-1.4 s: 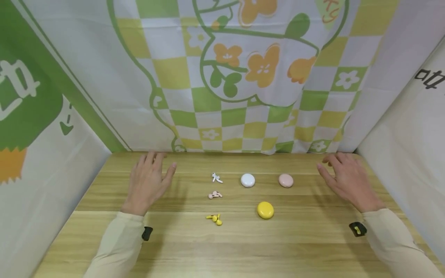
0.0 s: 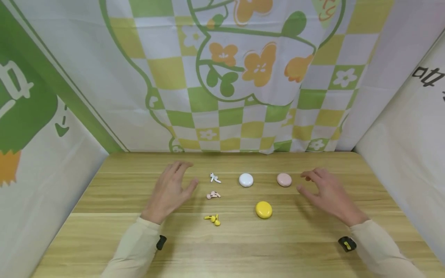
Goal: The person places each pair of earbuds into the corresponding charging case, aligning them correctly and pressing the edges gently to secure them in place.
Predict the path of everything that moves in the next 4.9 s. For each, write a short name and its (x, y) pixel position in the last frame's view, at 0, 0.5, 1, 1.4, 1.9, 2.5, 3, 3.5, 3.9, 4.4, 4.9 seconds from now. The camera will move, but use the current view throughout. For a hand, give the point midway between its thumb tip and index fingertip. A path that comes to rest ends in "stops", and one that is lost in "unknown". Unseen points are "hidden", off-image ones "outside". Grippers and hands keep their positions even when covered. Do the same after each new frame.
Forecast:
yellow charging case: (264, 209) (264, 209) (264, 209) (264, 209) (264, 209) (264, 209) (263, 209) (264, 205) (264, 199) (258, 197) (250, 197)
left hand: (191, 171) (199, 176) (205, 181) (209, 184) (215, 189) (220, 191) (223, 192) (226, 193) (230, 195) (236, 195) (239, 197)
right hand: (292, 181) (277, 193) (269, 200) (264, 205) (258, 208) (256, 208) (256, 210) (256, 206) (255, 202) (250, 199) (243, 199)

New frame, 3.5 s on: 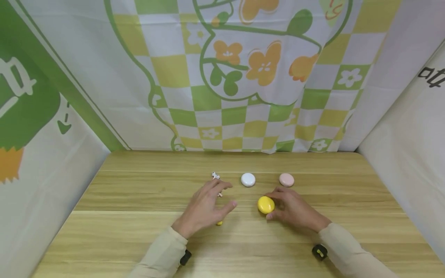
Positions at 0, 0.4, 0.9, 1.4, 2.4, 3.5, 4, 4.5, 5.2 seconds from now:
yellow charging case: (266, 205) (266, 199) (260, 197) (252, 197) (248, 189) stops
left hand: (228, 193) (232, 194) (239, 195) (242, 197) (239, 190) (240, 190) stops
right hand: (258, 206) (257, 201) (252, 199) (246, 198) (248, 191) (247, 191) (246, 192) (247, 196) (245, 196)

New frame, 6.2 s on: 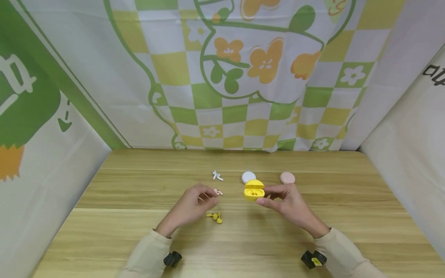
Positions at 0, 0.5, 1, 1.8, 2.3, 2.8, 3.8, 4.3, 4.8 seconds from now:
yellow charging case: (254, 191) (254, 191) (254, 192) (253, 192) (253, 192) (253, 192) (249, 194) (247, 197) (244, 199)
yellow earbud: (213, 216) (213, 216) (215, 216) (215, 215) (215, 214) (216, 205) (232, 185) (243, 189) (248, 192)
left hand: (212, 199) (209, 212) (210, 214) (211, 216) (211, 216) (212, 208) (229, 188) (241, 191) (244, 195)
right hand: (250, 195) (250, 195) (250, 196) (249, 197) (249, 197) (249, 197) (245, 198) (242, 201) (241, 203)

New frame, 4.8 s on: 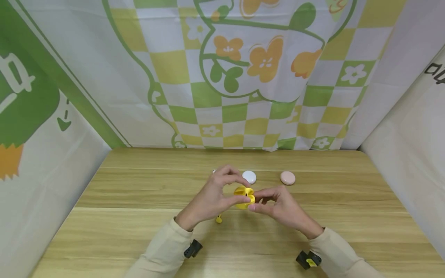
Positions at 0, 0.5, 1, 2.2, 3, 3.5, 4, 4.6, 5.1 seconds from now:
yellow earbud: (248, 192) (249, 194) (250, 197) stops
left hand: (244, 194) (245, 196) (245, 196) (221, 194) (217, 212) (215, 215) (215, 213) (215, 208) (216, 213)

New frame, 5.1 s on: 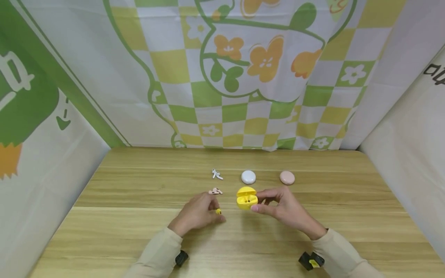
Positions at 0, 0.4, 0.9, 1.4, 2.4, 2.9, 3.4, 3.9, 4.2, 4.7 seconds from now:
yellow earbud: (218, 212) (220, 212) (222, 211) (222, 210) (224, 186) (234, 184) (240, 189) (241, 189) (242, 190) (244, 194)
left hand: (216, 213) (216, 214) (217, 213) (217, 212) (223, 187) (232, 186) (239, 191) (241, 190) (241, 191) (236, 182)

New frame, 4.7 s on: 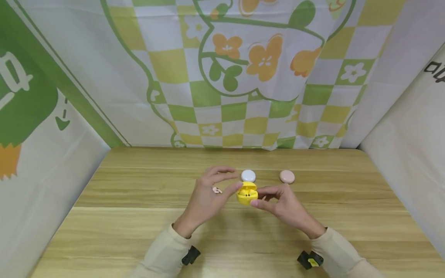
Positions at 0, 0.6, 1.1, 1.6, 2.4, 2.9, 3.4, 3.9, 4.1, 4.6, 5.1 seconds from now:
left hand: (235, 181) (230, 178) (234, 182) (236, 186) (240, 191) (238, 194) (237, 192) (237, 193) (238, 194) (239, 195) (234, 188)

